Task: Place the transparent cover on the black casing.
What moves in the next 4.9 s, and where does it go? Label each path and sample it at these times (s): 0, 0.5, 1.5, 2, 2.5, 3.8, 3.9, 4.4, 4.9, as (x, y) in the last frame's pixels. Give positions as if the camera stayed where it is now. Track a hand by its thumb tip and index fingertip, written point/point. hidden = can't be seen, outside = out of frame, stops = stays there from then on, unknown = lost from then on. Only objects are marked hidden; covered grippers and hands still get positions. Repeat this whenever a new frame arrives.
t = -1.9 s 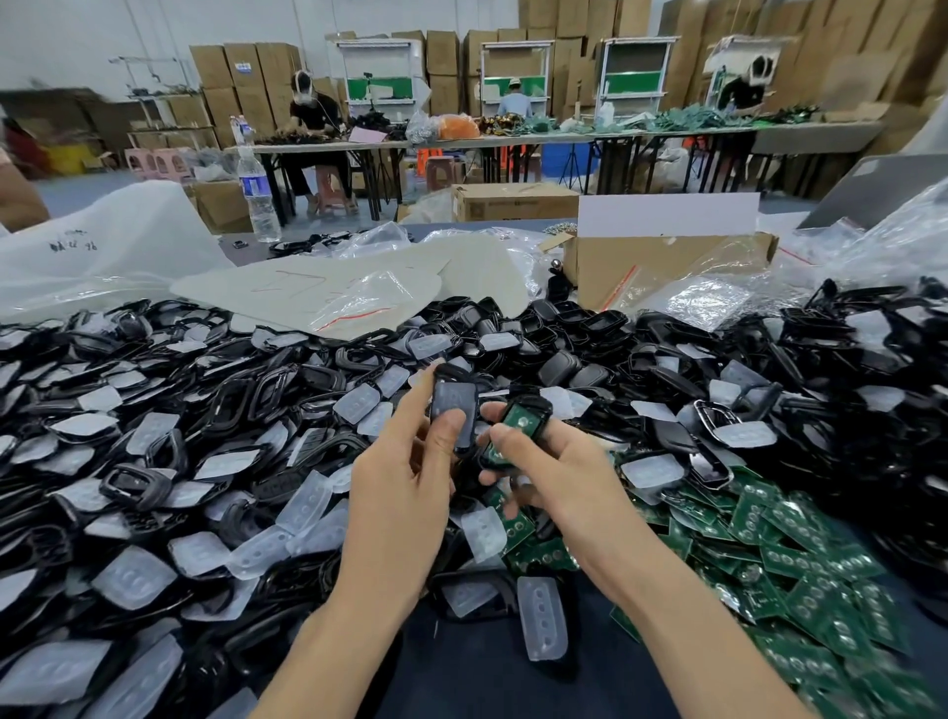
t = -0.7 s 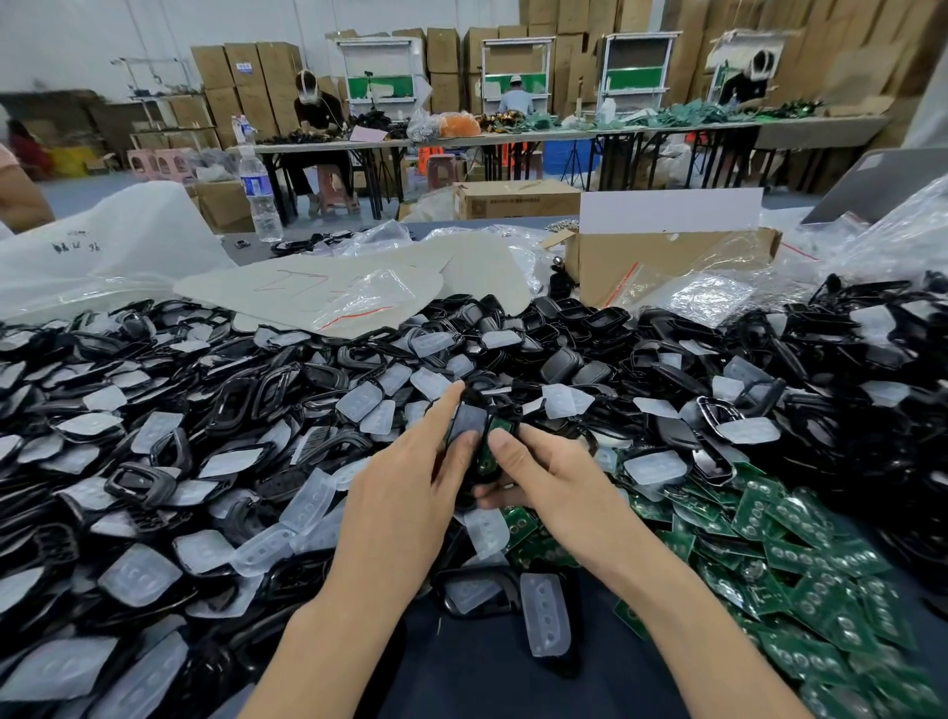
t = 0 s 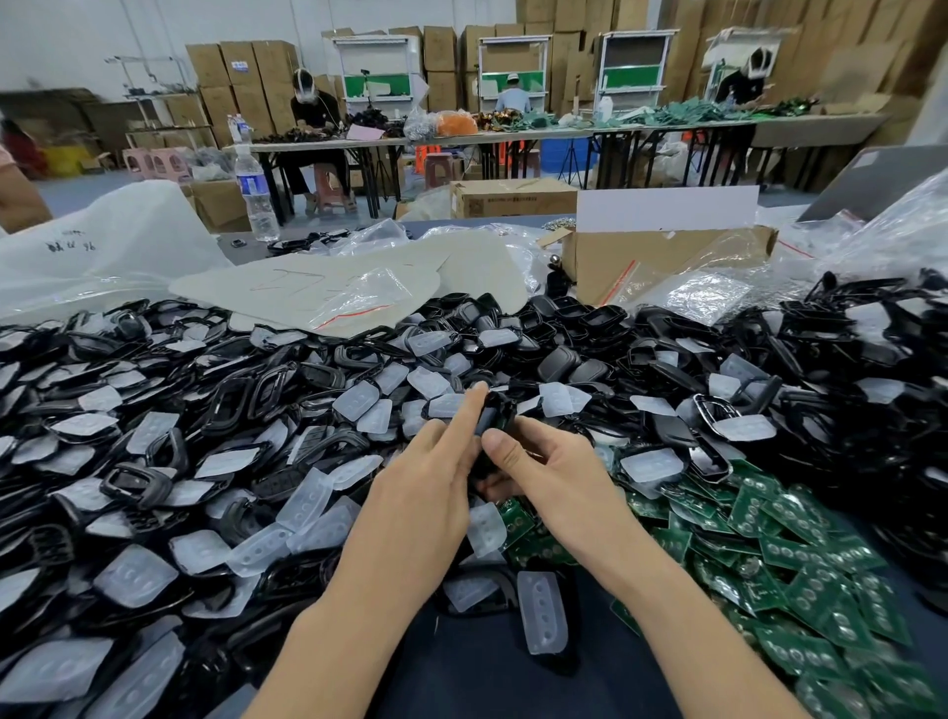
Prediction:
left hand: (464, 454)/(481, 380) (483, 437)/(491, 391) (502, 445)/(487, 432) (500, 443)/(487, 440) (496, 442)/(478, 433) (488, 425)/(495, 414) (483, 427)/(491, 415) (491, 438)/(490, 414) (497, 438)/(505, 408)
right hand: (482, 425)/(469, 439) (509, 404)/(478, 418) (514, 401)/(482, 423) (512, 408)/(476, 428) (528, 399)/(485, 420) (510, 424)/(490, 407) (505, 430)/(491, 401) (515, 412)/(497, 397) (522, 411)/(494, 399)

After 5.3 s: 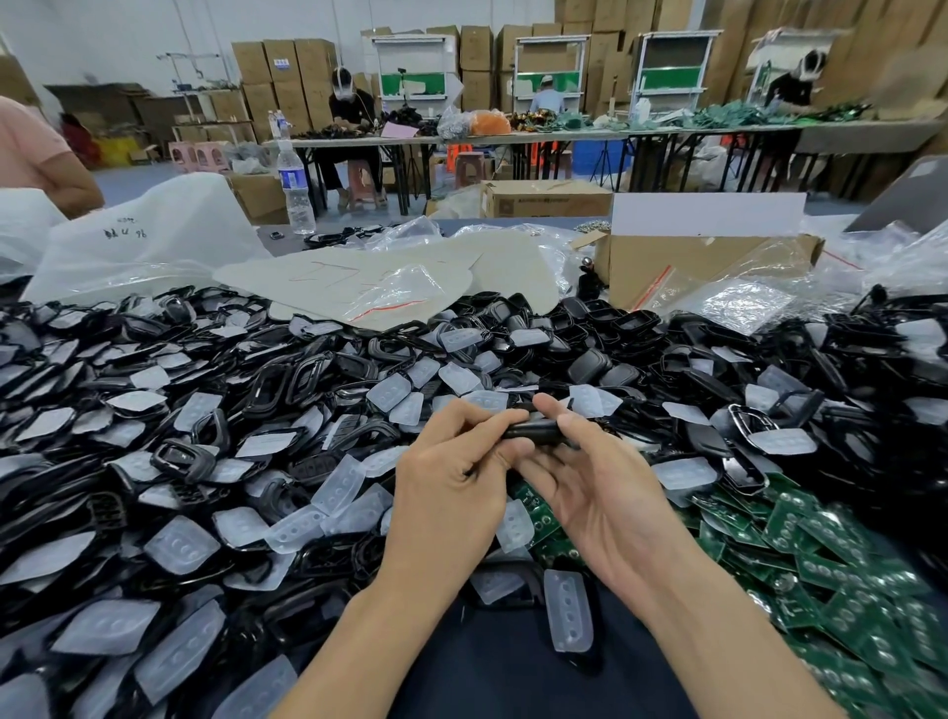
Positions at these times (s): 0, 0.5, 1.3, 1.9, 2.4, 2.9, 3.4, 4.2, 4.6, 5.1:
left hand: (517, 435)/(531, 406) (533, 439)/(526, 407) (534, 440)/(532, 411) (528, 436)/(524, 408) (528, 438)/(535, 407) (516, 442)/(539, 404) (552, 436)/(559, 404) (500, 402)/(525, 414) (512, 424)/(529, 399) (509, 432)/(530, 409)
right hand: (553, 415)/(527, 397) (554, 419)/(530, 399) (547, 423)/(535, 410) (558, 413)/(522, 397) (560, 418)/(523, 392) (562, 419)/(539, 392) (568, 417)/(540, 390) (523, 424)/(535, 406) (535, 416)/(551, 410) (537, 429)/(541, 424)

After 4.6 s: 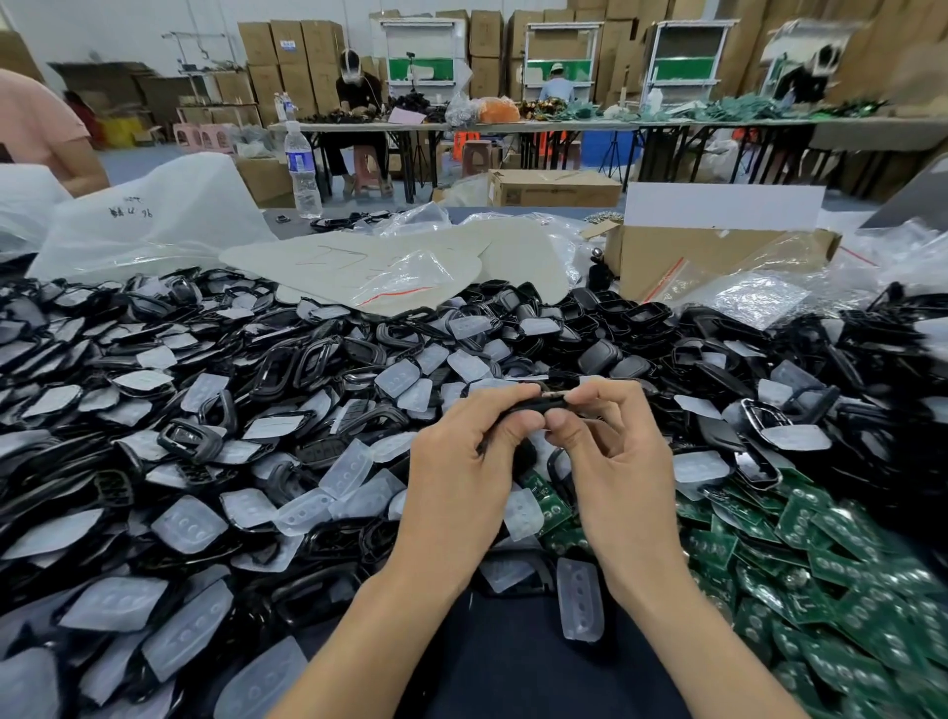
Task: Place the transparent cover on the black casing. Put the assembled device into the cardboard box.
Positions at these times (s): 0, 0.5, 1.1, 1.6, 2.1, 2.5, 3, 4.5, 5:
black key fob casing with circuit board inside: (536, 405) (539, 414) (525, 435) (526, 434) (518, 435) (516, 440) (529, 425) hidden hidden
left hand: (525, 412)/(543, 387) (521, 420)/(543, 397) (503, 441)/(538, 409) (516, 439)/(535, 411) (532, 445)/(548, 411) (532, 449)/(544, 416) (541, 435)/(547, 406) unknown
right hand: (550, 404)/(567, 398) (550, 418)/(555, 412) (545, 440)/(544, 436) (547, 439)/(546, 436) (548, 435)/(540, 433) (542, 437)/(536, 433) (567, 419)/(571, 418) unknown

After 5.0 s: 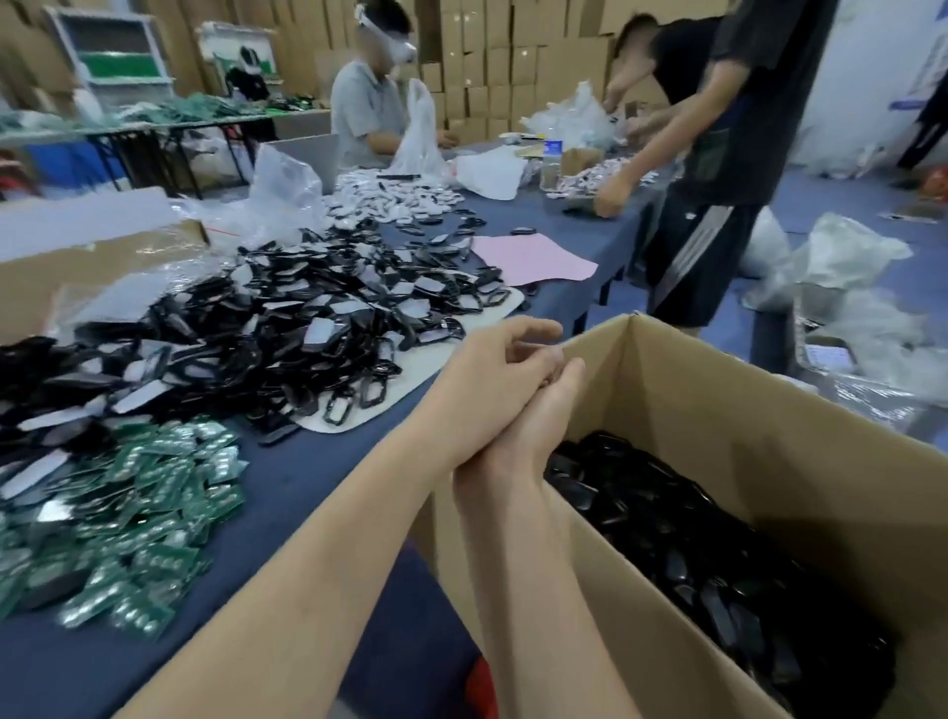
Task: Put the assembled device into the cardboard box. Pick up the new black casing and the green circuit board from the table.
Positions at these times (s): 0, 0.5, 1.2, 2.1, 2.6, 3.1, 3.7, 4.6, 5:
left hand: (554, 349)/(568, 327) outside outside outside outside unknown

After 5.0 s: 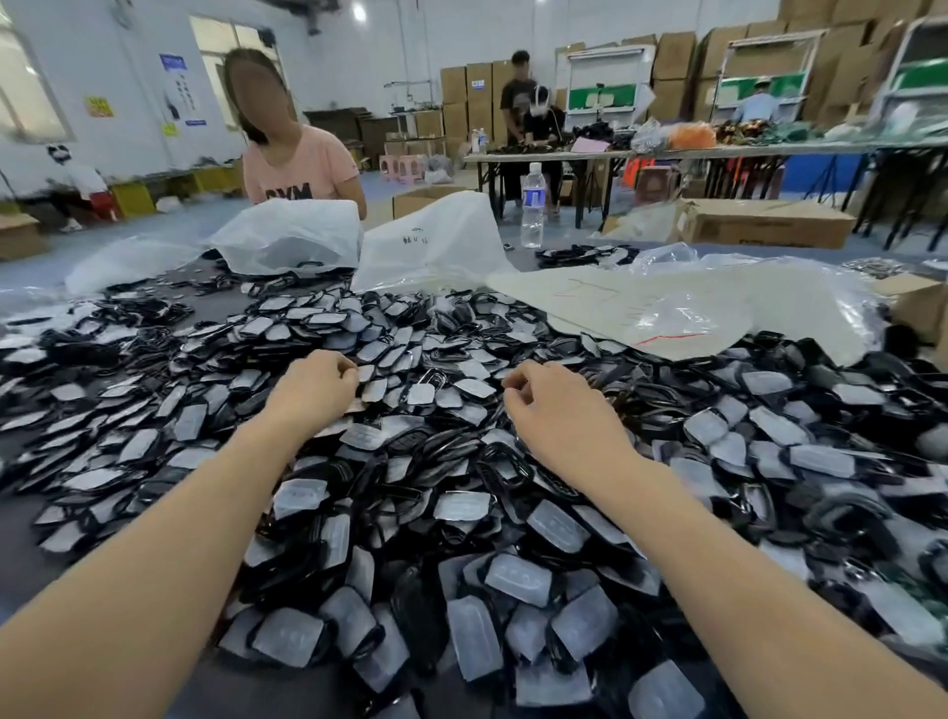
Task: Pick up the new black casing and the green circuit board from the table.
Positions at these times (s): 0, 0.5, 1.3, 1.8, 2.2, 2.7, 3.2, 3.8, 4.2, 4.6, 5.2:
black casing half with transparent cover: hidden hidden hidden (704, 455) (919, 603) outside outside stops
green circuit board: hidden hidden hidden hidden hidden hidden outside outside outside (887, 448) (930, 465)
left hand: (348, 368)/(356, 373) (397, 358)/(387, 352) (461, 363)/(454, 358) (668, 463)/(668, 463) (917, 585)/(923, 596) outside outside outside (945, 474)/(940, 463) (874, 440)/(852, 433) (912, 455)/(892, 443)
right hand: (506, 386)/(503, 386) (498, 363)/(489, 363) (562, 348)/(552, 358) (735, 461)/(721, 465) outside/(942, 626) outside outside outside outside (907, 442)/(933, 428) outside

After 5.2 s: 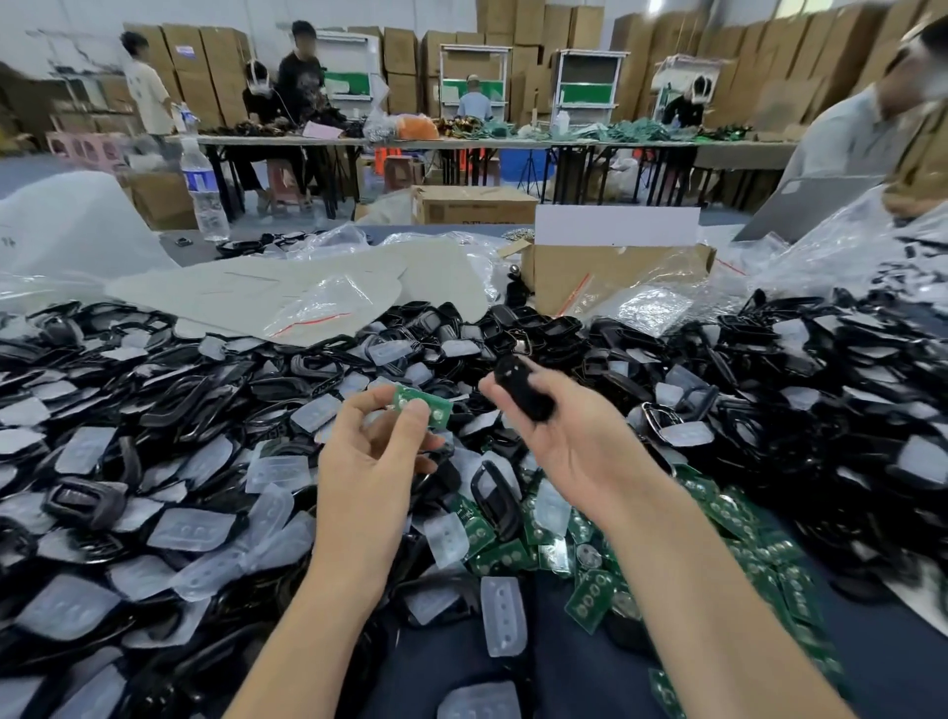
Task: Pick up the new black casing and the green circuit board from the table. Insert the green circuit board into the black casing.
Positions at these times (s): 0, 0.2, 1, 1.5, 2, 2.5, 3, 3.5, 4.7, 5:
black casing half with transparent cover: (480, 703) (480, 703) (480, 703) (480, 703) (480, 703) (480, 703) (480, 703) (480, 703) (487, 644) (491, 508)
green circuit board: (424, 408) (444, 413) (459, 424) (465, 427) (459, 430) (464, 431) (457, 429) (454, 426) (650, 506) hidden
black casing shell: (523, 387) (510, 423) (507, 427) (498, 420) (473, 417) (471, 420) (463, 420) (457, 421) (641, 504) (579, 511)
left hand: (416, 401)/(406, 393) (439, 408)/(428, 401) (456, 417)/(446, 408) (457, 423)/(455, 412) (444, 422)/(449, 410) (449, 427)/(451, 413) (450, 425)/(442, 415) (448, 422)/(435, 399) (487, 649)/(461, 651) (492, 505)/(477, 515)
right hand: (524, 375)/(506, 366) (514, 421)/(507, 390) (475, 437)/(475, 434) (484, 435)/(460, 428) (467, 448)/(450, 416) (464, 444)/(445, 410) (458, 442)/(442, 415) (455, 443)/(440, 423) (637, 477)/(616, 474) (546, 491)/(523, 513)

